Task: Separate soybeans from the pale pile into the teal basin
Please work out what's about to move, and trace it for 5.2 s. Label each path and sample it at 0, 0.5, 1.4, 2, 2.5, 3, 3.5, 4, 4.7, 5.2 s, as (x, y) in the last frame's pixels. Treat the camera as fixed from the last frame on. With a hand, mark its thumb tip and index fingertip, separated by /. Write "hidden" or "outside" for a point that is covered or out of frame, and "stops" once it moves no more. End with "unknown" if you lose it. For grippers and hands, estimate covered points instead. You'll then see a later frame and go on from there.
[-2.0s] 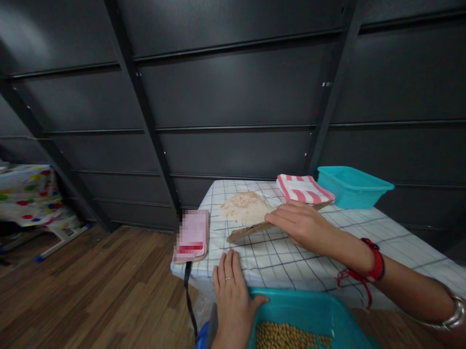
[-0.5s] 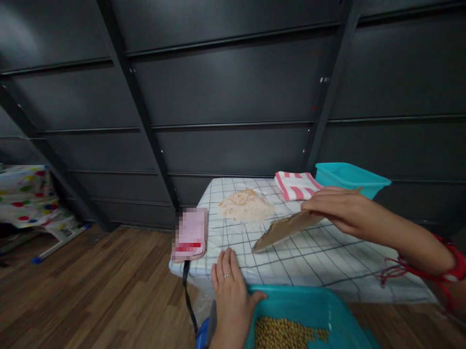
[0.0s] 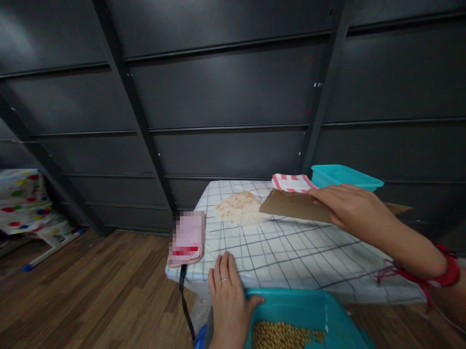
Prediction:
brown cardboard scraper: (315, 206) (276, 195) (271, 193) (272, 198) (273, 205) (276, 211) (278, 216) (288, 228) (300, 229) (297, 237)
small batch of soybeans: hidden hidden hidden (247, 215) (253, 227) (255, 232) (257, 235) (258, 243) (260, 248) (263, 250)
right hand: (325, 203)/(305, 200) (271, 192)/(263, 194) (267, 191)/(258, 193) (270, 195)/(259, 195) (272, 201)/(261, 203) (282, 208)/(268, 212) (288, 213)/(272, 215) (303, 221)/(283, 227) (315, 225)/(294, 230) (312, 234)/(291, 236)

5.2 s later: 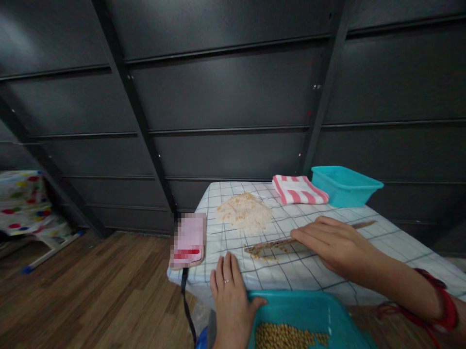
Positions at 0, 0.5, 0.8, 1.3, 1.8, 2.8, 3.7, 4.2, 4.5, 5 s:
brown cardboard scraper: (299, 239) (287, 232) (286, 230) (294, 241) (324, 233) (310, 251) (313, 240) (314, 251) (308, 242) (324, 263)
small batch of soybeans: (265, 253) (263, 259) (263, 259) (265, 255) (263, 260) (268, 262) (268, 263) (269, 266) (275, 266) (280, 275)
right hand: (314, 236)/(293, 238) (290, 231)/(275, 233) (287, 230)/(272, 231) (304, 237)/(287, 240) (347, 229)/(315, 225) (329, 244)/(306, 253) (330, 233)/(299, 232) (331, 243)/(305, 246) (325, 238)/(298, 239) (338, 257)/(318, 271)

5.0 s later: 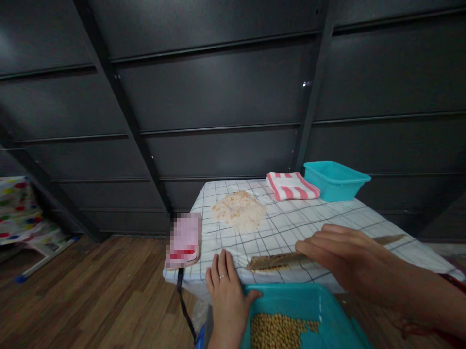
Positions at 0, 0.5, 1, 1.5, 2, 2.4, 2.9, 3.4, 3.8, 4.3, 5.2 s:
brown cardboard scraper: (309, 255) (324, 263) (298, 199) (277, 197) (291, 211) (291, 210) (297, 214) (296, 210) (301, 212) (307, 222) (308, 226)
right hand: (322, 249)/(304, 263) (347, 259)/(323, 266) (300, 194)/(286, 190) (279, 191)/(267, 189) (298, 204)/(280, 203) (294, 203)/(279, 202) (302, 207)/(285, 208) (299, 205)/(285, 206) (301, 209)/(288, 210) (320, 219)/(301, 220) (320, 223)/(301, 223)

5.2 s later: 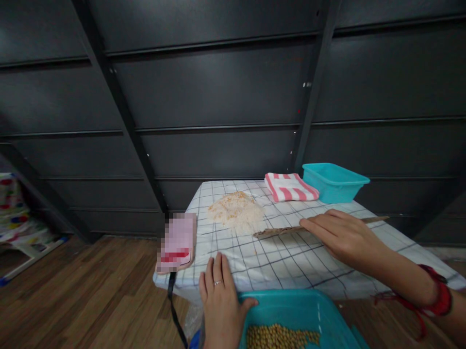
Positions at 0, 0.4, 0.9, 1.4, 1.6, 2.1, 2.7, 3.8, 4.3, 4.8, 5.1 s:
brown cardboard scraper: (309, 228) (311, 229) (313, 243) (321, 265) (319, 248) (281, 238) (260, 202) (251, 188) (240, 185) (238, 178) (236, 181)
right hand: (322, 225)/(301, 225) (320, 226)/(302, 224) (326, 242)/(307, 246) (342, 259)/(334, 277) (341, 239)/(318, 245) (289, 250)/(275, 248) (259, 202)/(251, 203) (250, 182)/(241, 182) (237, 174)/(231, 176) (235, 174)/(227, 173) (236, 175)/(226, 173)

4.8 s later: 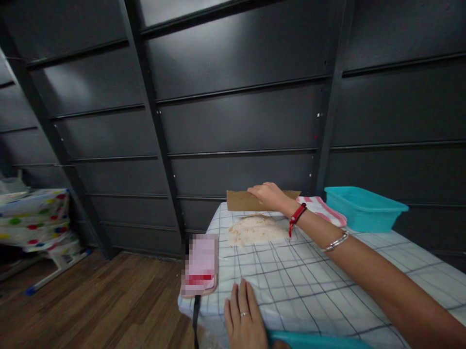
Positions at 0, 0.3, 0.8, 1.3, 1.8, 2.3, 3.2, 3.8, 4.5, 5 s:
brown cardboard scraper: (261, 201) (260, 204) (257, 211) (253, 211) (253, 210) (260, 212) (269, 227) (275, 229) (278, 232) (282, 236)
left hand: (267, 341)/(247, 286) (270, 342)/(247, 286) (278, 347)/(248, 286) (276, 345)/(249, 286) (274, 344)/(248, 285) (280, 348)/(250, 286) (275, 347)/(249, 286) (271, 337)/(248, 283) (267, 334)/(250, 283) (267, 332)/(249, 283)
right hand: (258, 196)/(250, 195) (259, 197)/(249, 196) (252, 209)/(245, 211) (251, 211)/(247, 215) (258, 204)/(251, 210) (266, 205)/(259, 210) (267, 225)/(261, 228) (276, 224)/(268, 228) (284, 226)/(271, 230) (289, 232)/(275, 235)

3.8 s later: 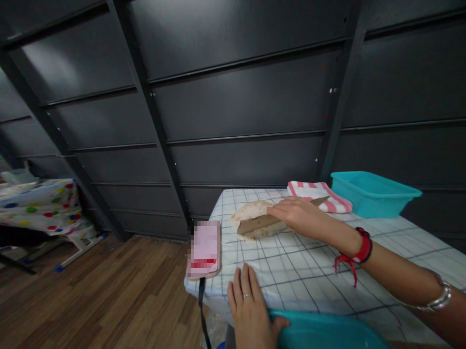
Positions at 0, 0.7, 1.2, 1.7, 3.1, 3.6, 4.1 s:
brown cardboard scraper: (278, 217) (280, 220) (285, 224) (291, 222) (312, 244) (312, 250) (313, 252)
right hand: (279, 212)/(270, 215) (287, 214)/(273, 217) (292, 220)/(277, 223) (298, 217)/(283, 221) (322, 239)/(305, 242) (315, 242)/(301, 246) (316, 245)/(302, 248)

